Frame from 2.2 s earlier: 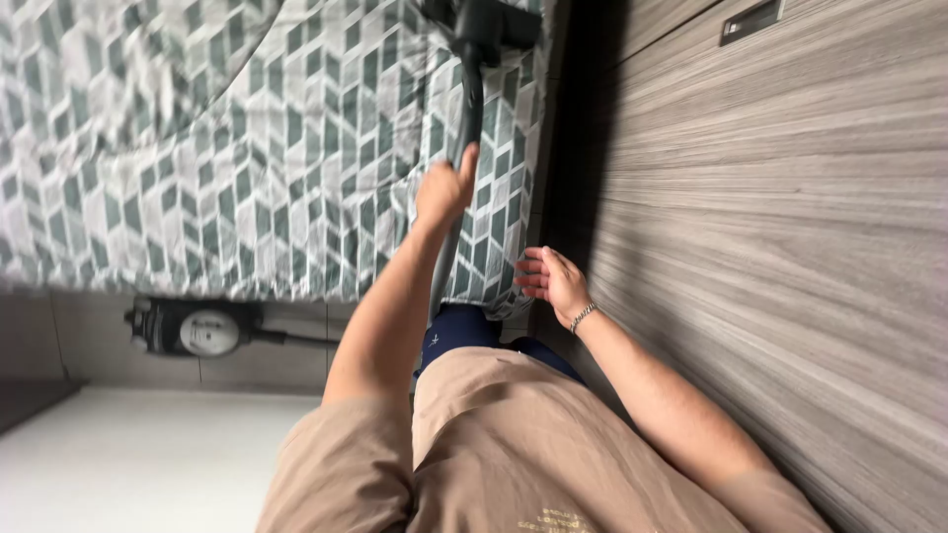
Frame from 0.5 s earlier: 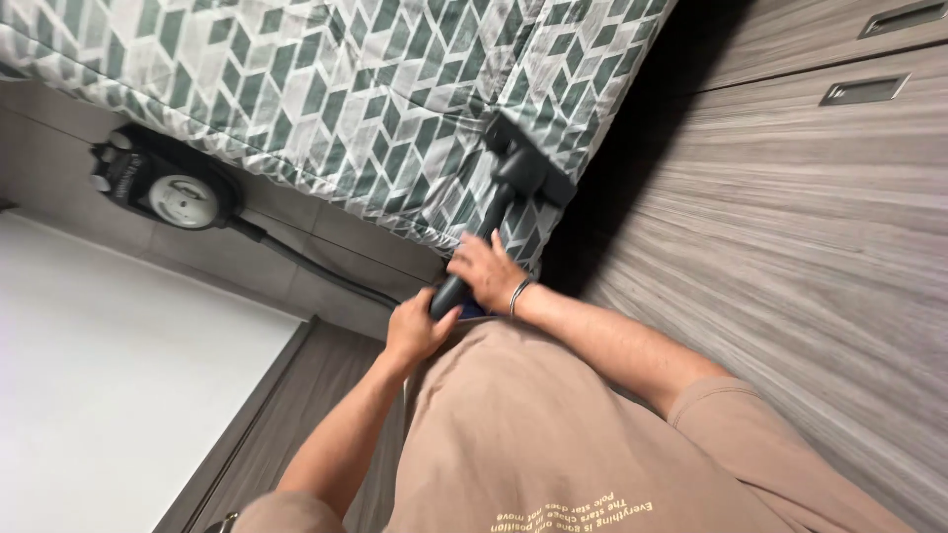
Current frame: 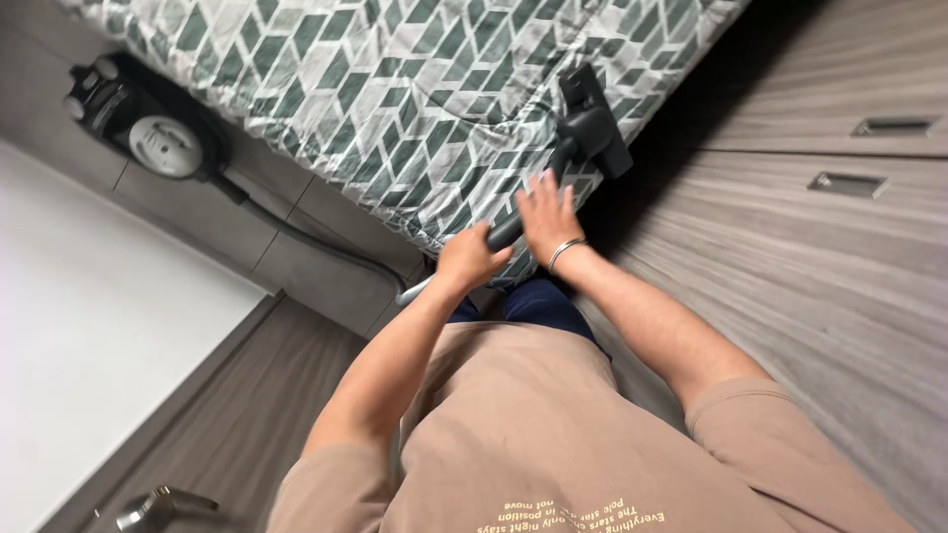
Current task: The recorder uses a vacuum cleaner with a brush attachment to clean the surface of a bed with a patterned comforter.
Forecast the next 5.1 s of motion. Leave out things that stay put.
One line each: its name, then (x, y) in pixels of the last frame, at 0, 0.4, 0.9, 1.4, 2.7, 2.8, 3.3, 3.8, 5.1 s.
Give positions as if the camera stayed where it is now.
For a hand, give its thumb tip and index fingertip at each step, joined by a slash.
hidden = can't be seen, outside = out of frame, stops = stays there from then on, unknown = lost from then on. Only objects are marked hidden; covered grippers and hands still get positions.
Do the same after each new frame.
black vacuum wand with brush head and gray hose: (558, 160) (474, 267) (563, 155) (482, 215) outside outside outside (475, 211) outside
left hand: (510, 250)/(486, 237) (448, 385)/(422, 372) (528, 256)/(500, 250) (446, 332)/(423, 317) (690, 25)/(648, 29) (704, 5)/(660, 6) (607, 91)/(572, 93) (449, 319)/(423, 313) (587, 93)/(551, 99)
right hand: (528, 213)/(522, 187) (457, 346)/(443, 336) (542, 219)/(524, 209) (456, 289)/(446, 283) (678, 16)/outside outside (602, 72)/(593, 53) (448, 293)/(432, 286) (573, 77)/(560, 54)

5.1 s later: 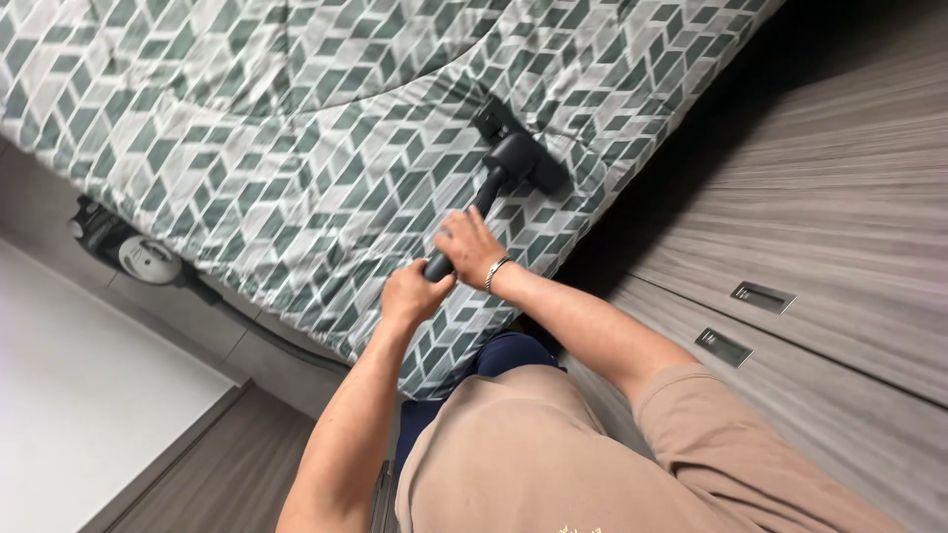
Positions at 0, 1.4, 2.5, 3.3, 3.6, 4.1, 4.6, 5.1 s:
black vacuum wand with brush head and gray hose: (490, 190) (368, 300) (302, 351) (437, 134) (471, 89) (350, 204) (215, 373) (244, 318)
left hand: (452, 278)/(429, 275) (335, 383)/(319, 375) (288, 428)/(270, 414) (420, 188)/(392, 183) (464, 121)/(436, 117) (313, 267)/(290, 261) (170, 461)/(154, 459) (220, 398)/(200, 389)
right hand: (451, 255)/(438, 238) (358, 396)/(322, 365) (296, 432)/(279, 403) (404, 313)/(415, 285) (412, 332)/(425, 310) (355, 338)/(362, 315) (267, 391)/(266, 370) (296, 372)/(297, 350)

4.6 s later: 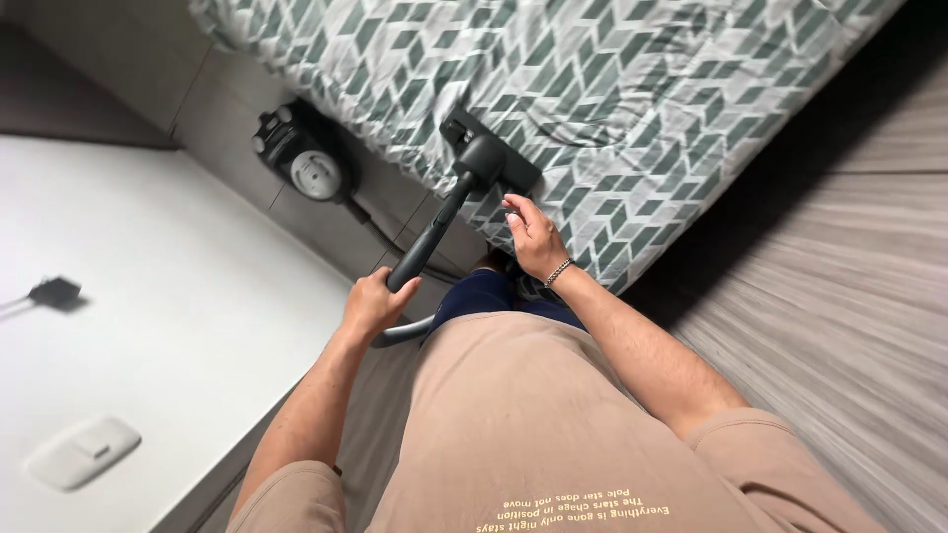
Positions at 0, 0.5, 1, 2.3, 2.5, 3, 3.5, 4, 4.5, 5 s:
black vacuum wand with brush head and gray hose: (452, 204) (481, 151) outside (437, 89) (395, 153) (408, 107) outside outside outside (354, 82)
left hand: (419, 280)/(395, 285) (457, 228)/(430, 227) (548, 28)/(510, 33) (402, 164)/(384, 161) (360, 229)/(345, 229) (385, 176)/(365, 177) outside outside outside (320, 160)/(303, 163)
right hand: (512, 215)/(508, 197) (551, 188)/(547, 171) (616, 87)/(617, 72) (504, 149)/(501, 133) (472, 177)/(467, 161) (479, 145)/(473, 131) (530, 38)/(523, 35) (560, 39)/(559, 40) (529, 51)/(526, 46) (427, 117)/(422, 108)

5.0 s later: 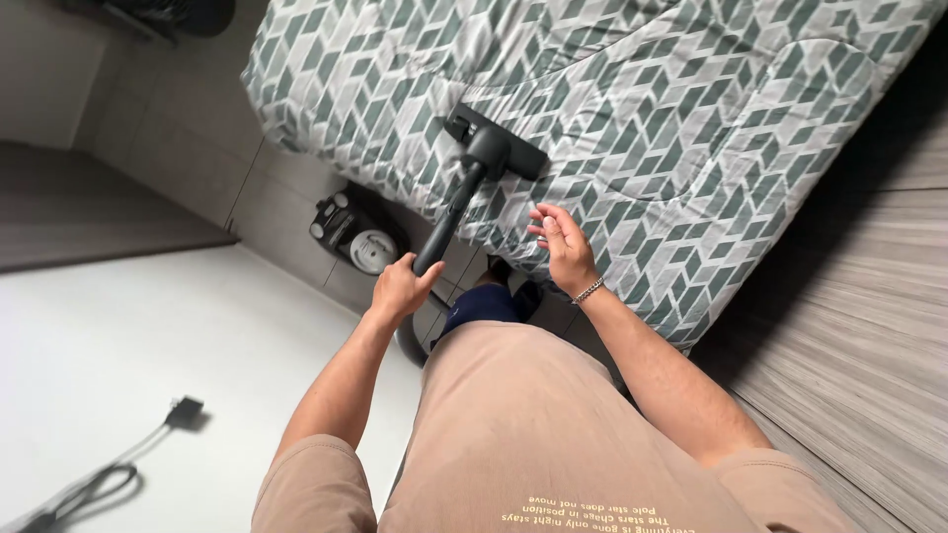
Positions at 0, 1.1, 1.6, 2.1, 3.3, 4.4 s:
black vacuum wand with brush head and gray hose: (464, 191) (525, 16) outside outside (408, 175) outside
left hand: (443, 266)/(419, 267) (500, 85)/(472, 87) outside outside (396, 252)/(375, 254) outside
right hand: (549, 219)/(537, 209) (578, 107)/(567, 103) (627, 95)/(616, 94) (613, 121)/(602, 116) (482, 185)/(471, 177) (563, 54)/(556, 56)

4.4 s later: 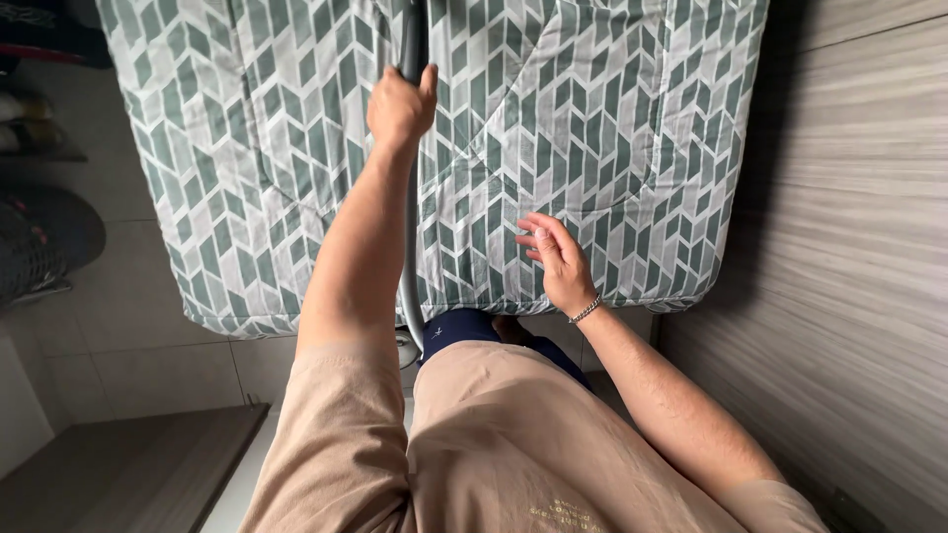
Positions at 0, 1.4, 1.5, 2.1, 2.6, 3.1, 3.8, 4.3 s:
black vacuum wand with brush head and gray hose: (413, 18) (395, 400) (391, 382) (327, 168) (326, 30) (319, 61) (335, 379) (315, 327)
left hand: (435, 69)/(405, 85) (424, 469)/(406, 473) (425, 451)/(403, 453) (356, 245)/(332, 257) (346, 61)/(322, 80) (340, 119)/(316, 134) (361, 452)/(344, 457) (351, 398)/(333, 404)
right hand: (544, 230)/(528, 218) (484, 375)/(467, 364) (483, 371)/(465, 359) (454, 282)/(440, 270) (483, 239)/(473, 229) (460, 252)/(450, 241) (408, 363)/(396, 353) (410, 335)/(396, 325)

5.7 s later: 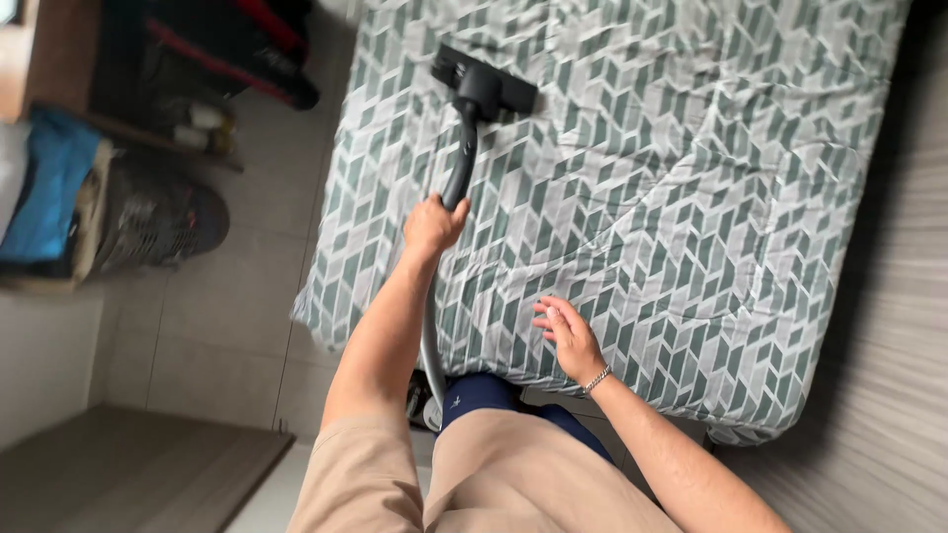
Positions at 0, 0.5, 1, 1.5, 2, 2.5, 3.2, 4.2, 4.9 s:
black vacuum wand with brush head and gray hose: (468, 136) (411, 357) (392, 404) (395, 243) (416, 73) (404, 74) (325, 365) (437, 336) (430, 317)
left hand: (466, 201)/(440, 208) (417, 437)/(395, 442) (394, 485)/(373, 493) (395, 323)/(373, 328) (424, 141)/(400, 154) (404, 144)/(382, 153) (324, 445)/(309, 453) (435, 503)/(403, 483) (294, 505)/(273, 511)
right hand: (555, 310)/(542, 300) (500, 379)/(486, 370) (492, 381)/(475, 375) (467, 287)/(455, 283) (496, 237)/(485, 234) (487, 249)/(478, 246) (400, 342)/(391, 342) (426, 375)/(414, 391) (410, 365)/(406, 359)

